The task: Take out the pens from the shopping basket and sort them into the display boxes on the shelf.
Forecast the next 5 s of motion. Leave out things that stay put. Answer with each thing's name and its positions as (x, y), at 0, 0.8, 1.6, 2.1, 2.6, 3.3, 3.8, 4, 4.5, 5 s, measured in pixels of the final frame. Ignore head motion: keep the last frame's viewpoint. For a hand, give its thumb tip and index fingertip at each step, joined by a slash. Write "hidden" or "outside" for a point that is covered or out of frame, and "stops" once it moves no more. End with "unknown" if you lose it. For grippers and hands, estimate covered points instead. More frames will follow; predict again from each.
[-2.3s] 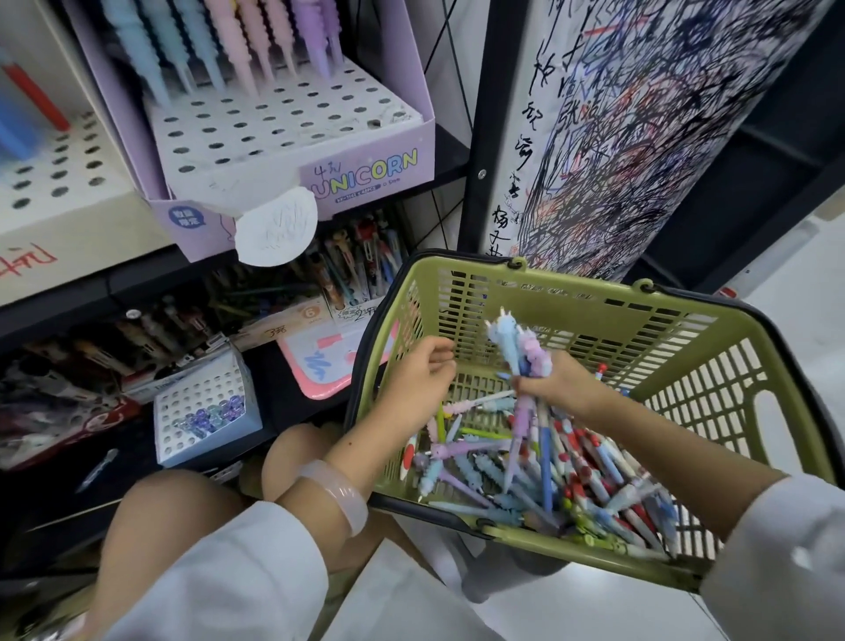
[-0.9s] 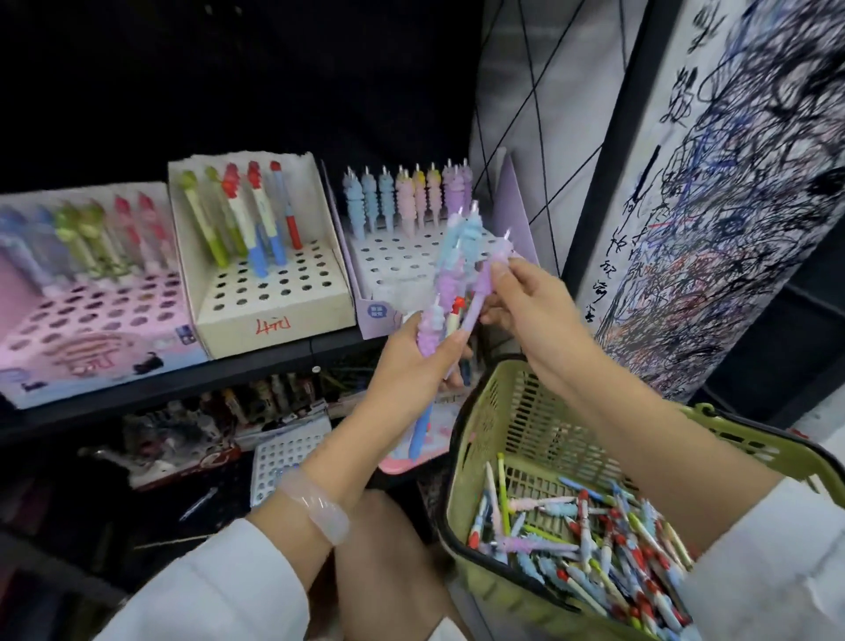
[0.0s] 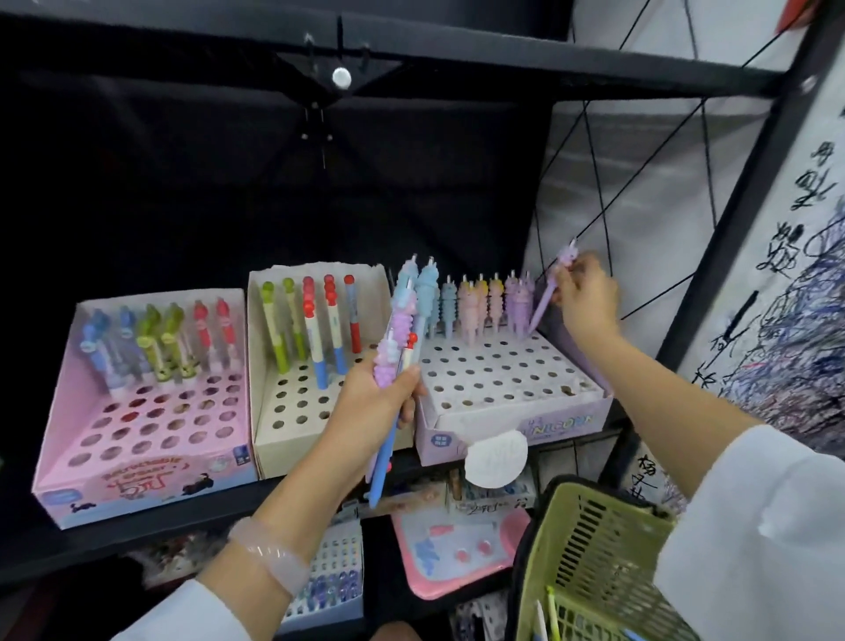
purple unicorn pen: (551, 288) (536, 308) hidden hidden hidden hidden hidden hidden hidden hidden
light blue unicorn pen: (424, 307) (435, 302) (450, 293) (447, 304) (436, 316) stops
light blue unicorn pen: (401, 301) (413, 296) (370, 300) (374, 302) (376, 308) (477, 276) (461, 303) (453, 305) stops
purple unicorn pen: (399, 333) (410, 327) (367, 332) (370, 333) (369, 342) (369, 338) (363, 338) (363, 338) (362, 340) (391, 337)
blue and white pen with red top: (392, 423) (400, 417) (363, 424) (364, 429) (363, 438) (368, 436) (362, 437) (366, 437) (363, 440) (386, 439)
purple unicorn pen: (383, 383) (392, 378) (352, 384) (356, 388) (355, 396) (359, 395) (353, 395) (356, 397) (353, 400) (377, 398)
left hand: (412, 364)/(417, 384) (424, 360)/(425, 375) (383, 363)/(387, 372) (386, 366)/(390, 373) (388, 372)/(394, 369) (388, 370)/(396, 371) (383, 372)/(390, 378) (385, 373)/(389, 368) (383, 373)/(385, 358) (406, 372)/(410, 371)
right hand: (558, 265)/(562, 268) (540, 286)/(549, 286) (454, 267)/(461, 262) (448, 286)/(457, 284) (438, 311)/(446, 300) (486, 248)/(487, 257) (461, 283)/(471, 298) (451, 286)/(465, 304) (461, 300)/(469, 273) (454, 301)/(452, 279)

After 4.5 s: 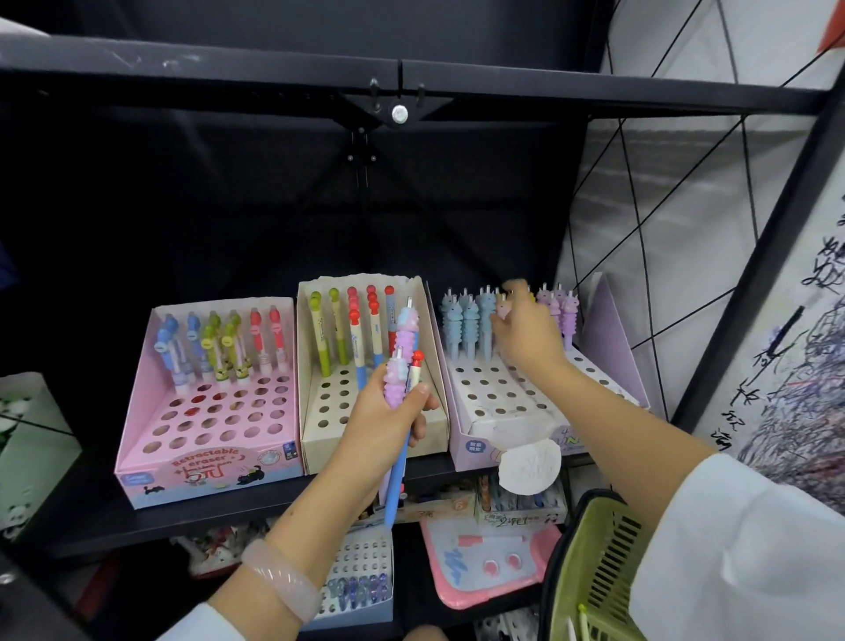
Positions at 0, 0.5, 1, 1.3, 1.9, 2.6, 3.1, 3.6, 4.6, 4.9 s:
purple unicorn pen: (405, 346) (432, 345) (525, 318) (591, 314) (579, 313) (573, 322) hidden hidden hidden hidden
blue and white pen with red top: hidden hidden hidden (501, 374) (492, 392) (453, 403) (406, 378) (403, 312) (375, 350) (367, 349)
blue and white pen with red top: (403, 441) (427, 441) (488, 448) (491, 439) (489, 439) (441, 440) (352, 453) (277, 448) (288, 432) (314, 424)
purple unicorn pen: (393, 403) (416, 402) (476, 404) (469, 410) (462, 409) (425, 408) (348, 427) (284, 418) (273, 418) (289, 415)
left hand: (421, 379)/(424, 364) (443, 378)/(447, 378) (505, 385)/(509, 371) (500, 381)/(510, 381) (491, 382)/(511, 393) (457, 369)/(469, 372) (381, 388)/(394, 391) (311, 365)/(326, 365) (295, 365)/(318, 374) (313, 363)/(329, 374)
right hand: (495, 311)/(503, 286) (489, 312)/(487, 291) (535, 292)/(528, 297) (596, 283)/(603, 285) (579, 288)/(586, 283) (469, 325)/(462, 342) (438, 320)/(431, 289) (409, 326)/(407, 324) (375, 361)/(388, 366) (332, 429)/(326, 427)

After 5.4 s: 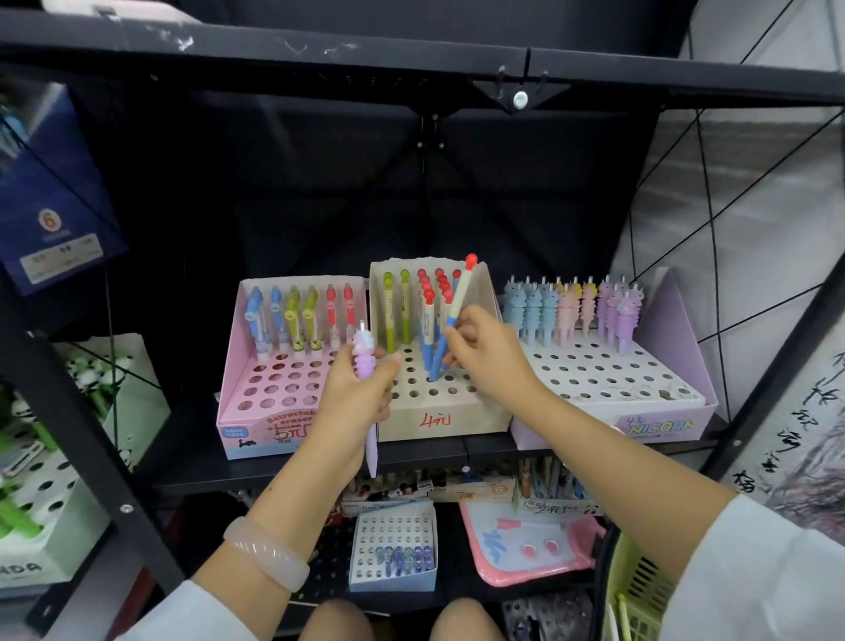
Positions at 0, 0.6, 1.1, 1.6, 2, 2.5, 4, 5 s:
blue and white pen with red top: (453, 317) (434, 336) stops
purple unicorn pen: (367, 394) (393, 386) (426, 380) (574, 334) (671, 306) (644, 323) hidden hidden
left hand: (396, 352)/(386, 355) (400, 342)/(407, 339) (437, 346)/(440, 340) (565, 330)/(546, 328) (586, 349)/(584, 325) (598, 358)/(594, 329) outside/(705, 616) (695, 612)/(700, 597)
right hand: (443, 325)/(444, 333) (430, 343)/(436, 353) (446, 343)/(439, 346) (587, 305)/(577, 323) (675, 286)/(675, 295) (650, 317)/(651, 334) outside (749, 638)/(756, 636)

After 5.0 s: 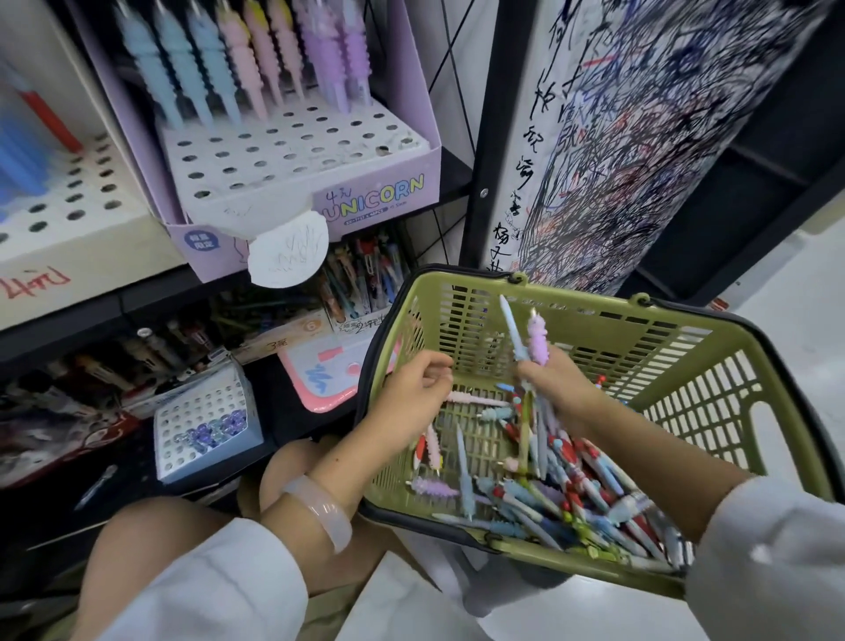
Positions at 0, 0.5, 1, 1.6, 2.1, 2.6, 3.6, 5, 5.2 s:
purple unicorn pen: (540, 370) (512, 353) (515, 319) (436, 331) (338, 303) (374, 29) (339, 57) stops
light blue unicorn pen: (516, 344) (488, 324) (497, 269) (386, 363) (280, 302) (237, 191) (158, 133) (135, 86) (136, 81)
green and white pen: (524, 430) (461, 410) (400, 343) (371, 334) (300, 369) (265, 299) (203, 245) (53, 225) (24, 238)
light blue unicorn pen: hidden (470, 407) (406, 364) (352, 377) (279, 335) (225, 243) (149, 198) outside outside
left hand: (454, 371)/(460, 356) (505, 399)/(491, 350) (422, 371)/(420, 385) (372, 375)/(369, 402) (318, 319)/(331, 319) (263, 215)/(292, 220) (185, 167)/(211, 169) (20, 169)/(62, 168) outside/(26, 176)
right hand: (507, 370)/(510, 367) (468, 319)/(464, 333) (475, 278)/(465, 278) (378, 293)/(377, 335) (296, 244)/(279, 281) outside (241, 43)/(245, 77) (137, 60)/(166, 85) (148, 72)/(165, 53)

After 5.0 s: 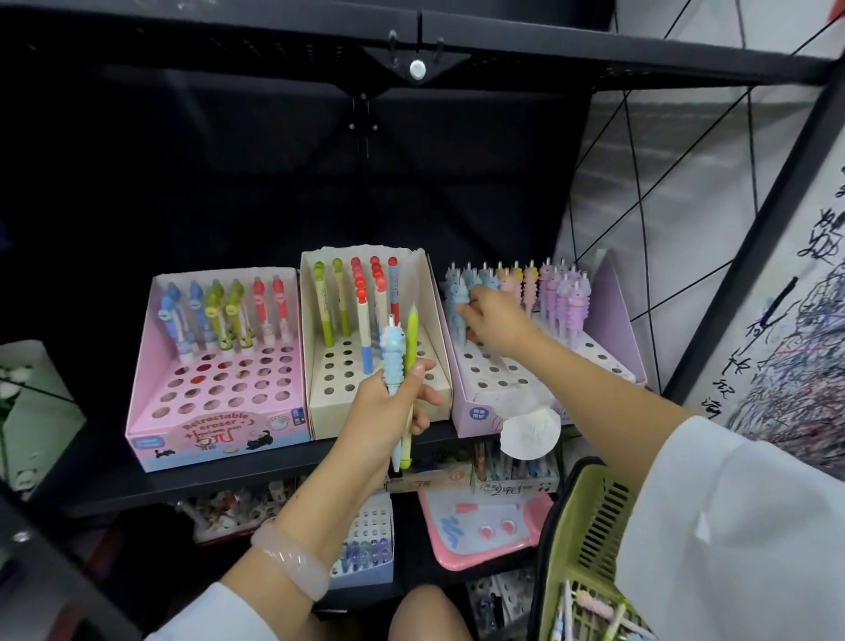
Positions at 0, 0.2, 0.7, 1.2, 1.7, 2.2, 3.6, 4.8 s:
green and white pen: (409, 387) (394, 391) (395, 371) (353, 311) (338, 291) (341, 296) (344, 302) (344, 302)
light blue unicorn pen: (393, 386) (376, 385) (332, 388) (288, 397) (250, 393) (259, 391) (514, 286) (499, 322)
left hand: (419, 360)/(436, 362) (401, 359)/(419, 363) (358, 355)/(383, 366) (311, 371)/(330, 391) (282, 374)/(285, 371) (282, 375)/(287, 372) (458, 352)/(460, 327) (636, 500)/(639, 467)
right hand: (459, 298)/(465, 309) (463, 305)/(471, 294) (394, 344)/(384, 335) (352, 290)/(343, 306) (334, 242)/(346, 251) (336, 256)/(348, 269) (517, 261)/(525, 267) (651, 479)/(638, 479)

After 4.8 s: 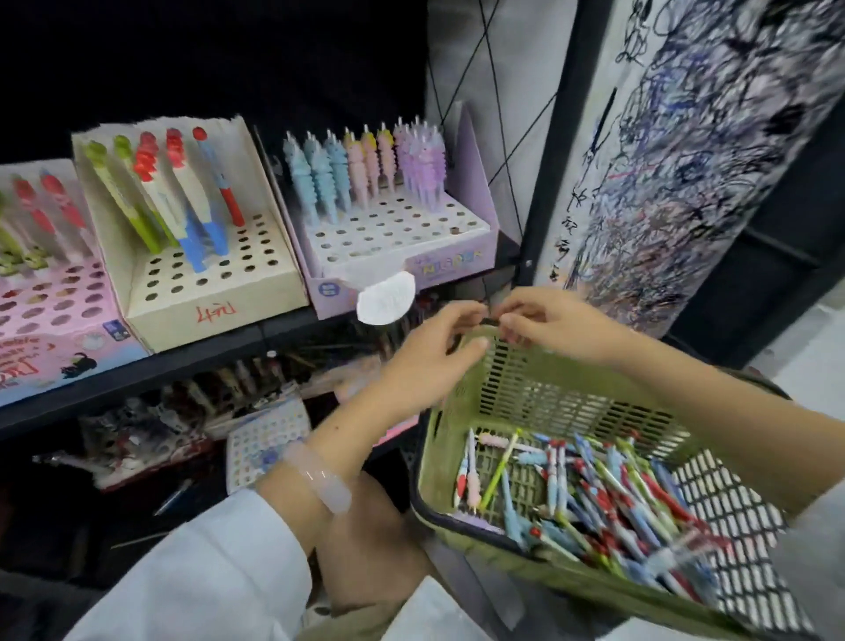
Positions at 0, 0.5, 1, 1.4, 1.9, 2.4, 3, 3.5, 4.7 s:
light blue unicorn pen: hidden hidden hidden (539, 475) (535, 368) (561, 313) (456, 327) (365, 146) (303, 163)
bunch of assorted pens: hidden hidden hidden (569, 507) (524, 435) (493, 407) (428, 341) (286, 277) (226, 275)
left hand: (482, 337)/(487, 308) (529, 465)/(532, 438) (526, 466)/(531, 440) (520, 450)/(520, 429) (548, 432)/(543, 419) (516, 412)/(512, 412) (457, 336)/(459, 335) (307, 252)/(313, 260) (242, 252)/(252, 248)
right hand: (501, 317)/(492, 320) (555, 548)/(546, 510) (556, 570)/(534, 522) (545, 497)/(534, 466) (517, 387)/(520, 373) (555, 298)/(543, 294) (468, 289)/(450, 308) (388, 113)/(391, 119) (228, 225)/(228, 240)

